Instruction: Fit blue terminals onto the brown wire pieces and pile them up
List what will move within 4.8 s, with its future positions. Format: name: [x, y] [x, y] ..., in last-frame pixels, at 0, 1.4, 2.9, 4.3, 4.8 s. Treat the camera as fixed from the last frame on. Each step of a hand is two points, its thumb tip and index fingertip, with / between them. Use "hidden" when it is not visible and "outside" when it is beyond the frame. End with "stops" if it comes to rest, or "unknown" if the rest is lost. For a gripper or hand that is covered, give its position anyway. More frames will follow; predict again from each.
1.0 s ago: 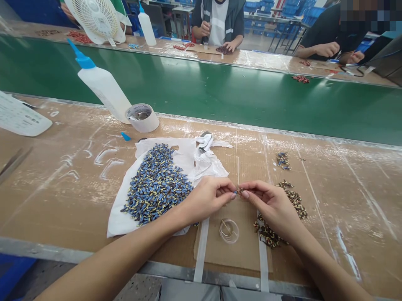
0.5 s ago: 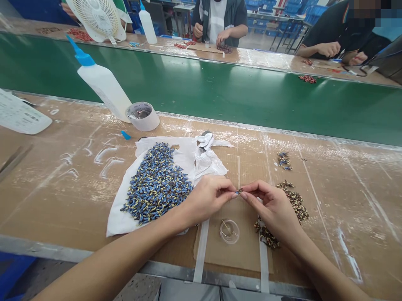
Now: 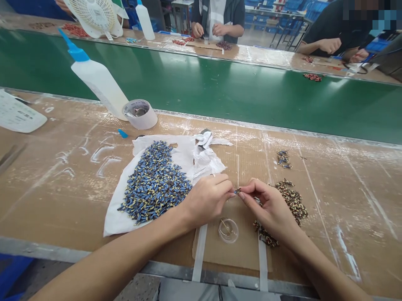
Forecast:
blue terminal: [236, 192] [236, 190] [255, 172] hidden hidden
brown wire piece: [239, 190] [240, 188] [260, 171] hidden hidden
left hand: [232, 192]/[229, 198] [233, 194]/[229, 203] [191, 165]/[190, 170] [218, 178]/[222, 183] [229, 184]/[229, 180]
right hand: [242, 194]/[243, 199] [244, 192]/[242, 192] [263, 176]/[263, 180] [234, 216]/[234, 217] [233, 225]/[233, 229]

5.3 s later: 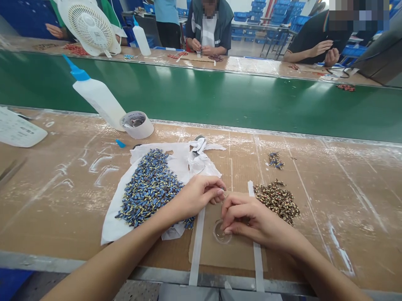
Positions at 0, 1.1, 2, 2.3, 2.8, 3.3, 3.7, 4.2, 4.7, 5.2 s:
wooden toothpick: [223, 232] [236, 192] [234, 197] [228, 228] [224, 229] stops
blue terminal: hidden [230, 198] [229, 201] [228, 202] [219, 196] [224, 192] stops
left hand: [223, 192]/[226, 196] [233, 203]/[232, 205] [231, 206]/[234, 207] [229, 204]/[232, 206] [220, 199]/[221, 202] [225, 194]/[227, 195] [225, 197]/[227, 197] [223, 195]/[226, 195] stops
right hand: [225, 231]/[227, 236] [243, 191]/[242, 191] [241, 197]/[240, 199] [237, 222]/[236, 227] [266, 180]/[263, 181] [259, 185]/[257, 188] [263, 185]/[264, 187] [266, 184]/[261, 185] [262, 184]/[255, 185] [253, 189]/[249, 192]

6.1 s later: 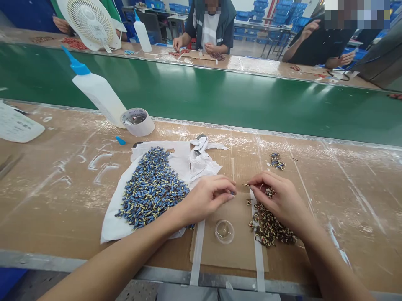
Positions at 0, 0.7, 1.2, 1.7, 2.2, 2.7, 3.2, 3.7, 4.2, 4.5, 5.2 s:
blue terminal: [233, 193] [237, 200] [236, 201] [233, 191] [232, 192] [233, 193] [232, 191] [231, 191] [230, 198] [229, 199] [229, 192]
brown wire piece: [246, 185] [239, 195] [242, 191] [239, 187] [236, 190] [236, 191] [236, 189] [235, 189] [233, 195] [232, 197] [233, 190]
left hand: [233, 196]/[237, 197] [236, 203]/[242, 209] [235, 201]/[240, 206] [230, 194]/[235, 195] [231, 194]/[231, 197] [231, 194]/[230, 199] [232, 192]/[229, 195] [229, 191]/[227, 195] [226, 194]/[224, 202] [224, 197]/[223, 204] [228, 193]/[227, 200]
right hand: [254, 188]/[251, 189] [245, 198]/[241, 199] [247, 194]/[243, 192] [243, 192]/[241, 191] [239, 194]/[237, 195] [240, 195]/[239, 199] [238, 194]/[239, 196] [238, 193]/[240, 197] [237, 200]/[238, 204] [234, 201]/[237, 208] [235, 196]/[235, 193]

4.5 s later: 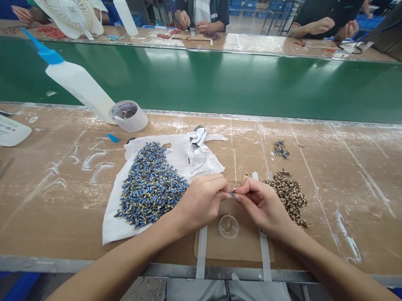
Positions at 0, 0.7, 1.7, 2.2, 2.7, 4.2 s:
blue terminal: [231, 193] [231, 186] [232, 192] [232, 190] [276, 150] hidden
brown wire piece: [234, 191] [234, 184] [235, 190] [235, 189] [280, 148] hidden
left hand: [225, 192]/[225, 199] [229, 188]/[229, 195] [229, 192]/[225, 201] [229, 189]/[232, 195] [171, 172]/[165, 171] [220, 185]/[223, 186]
right hand: [236, 196]/[239, 202] [238, 190]/[237, 188] [237, 192]/[243, 200] [237, 192]/[240, 198] [281, 150]/[280, 147] [238, 210]/[235, 212]

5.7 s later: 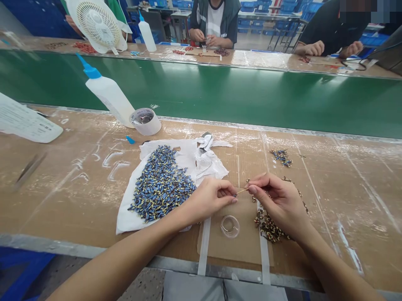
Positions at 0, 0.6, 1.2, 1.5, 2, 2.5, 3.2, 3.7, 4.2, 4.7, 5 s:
wooden toothpick: [242, 191] [241, 193] [243, 193] [232, 222] stops
blue terminal: [236, 196] [235, 197] [235, 197] [235, 196] [235, 195] [232, 191] [236, 185] [235, 183] [236, 187] [235, 191] [235, 193]
brown wire piece: [248, 181] [248, 181] [248, 181] [248, 181] [251, 182] [253, 184] [240, 183] [241, 182] [240, 184] [239, 189] [238, 191]
left hand: [238, 201]/[238, 200] [238, 201]/[238, 202] [236, 201]/[237, 202] [234, 199]/[237, 201] [236, 198]/[236, 198] [232, 194]/[233, 193] [233, 188]/[237, 190] [233, 186]/[233, 190] [234, 188]/[235, 192] [231, 189]/[229, 197] [232, 191]/[230, 198]
right hand: [251, 189]/[252, 192] [248, 192]/[249, 195] [253, 193]/[253, 195] [242, 225]/[235, 224] [249, 181]/[246, 179] [256, 184]/[255, 187] [242, 187]/[240, 185] [244, 186]/[243, 186] [242, 189]/[240, 189] [240, 192]/[242, 198] [239, 194]/[241, 200]

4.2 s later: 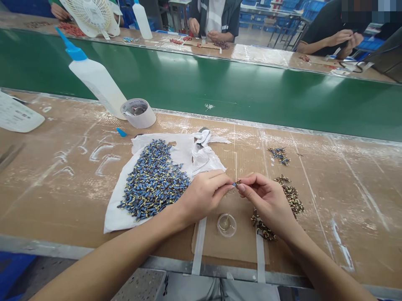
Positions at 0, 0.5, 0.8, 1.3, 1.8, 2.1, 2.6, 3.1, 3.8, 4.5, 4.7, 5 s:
blue terminal: [234, 185] [233, 189] [232, 191] [230, 195] [233, 185] [231, 185] [232, 190] [231, 190] [265, 161] hidden hidden hidden
brown wire piece: [238, 182] [236, 187] [235, 189] [233, 193] [238, 182] [236, 183] [235, 186] [235, 188] [271, 160] hidden hidden hidden
left hand: [232, 186]/[233, 190] [229, 187]/[227, 195] [229, 190]/[227, 197] [225, 195]/[226, 202] [233, 190]/[233, 192] [228, 187]/[227, 197] [226, 192]/[227, 203] [224, 197]/[231, 202] [180, 156]/[178, 160] [186, 159]/[186, 163] [200, 172]/[203, 175] [216, 180]/[221, 186]
right hand: [240, 188]/[238, 188] [238, 191]/[240, 197] [237, 193]/[239, 198] [234, 196]/[238, 201] [239, 185]/[238, 187] [238, 187]/[234, 185] [236, 189]/[238, 195] [235, 191]/[238, 199] [268, 164]/[269, 166] [297, 153]/[296, 150] [302, 152]/[300, 149] [246, 198]/[244, 201]

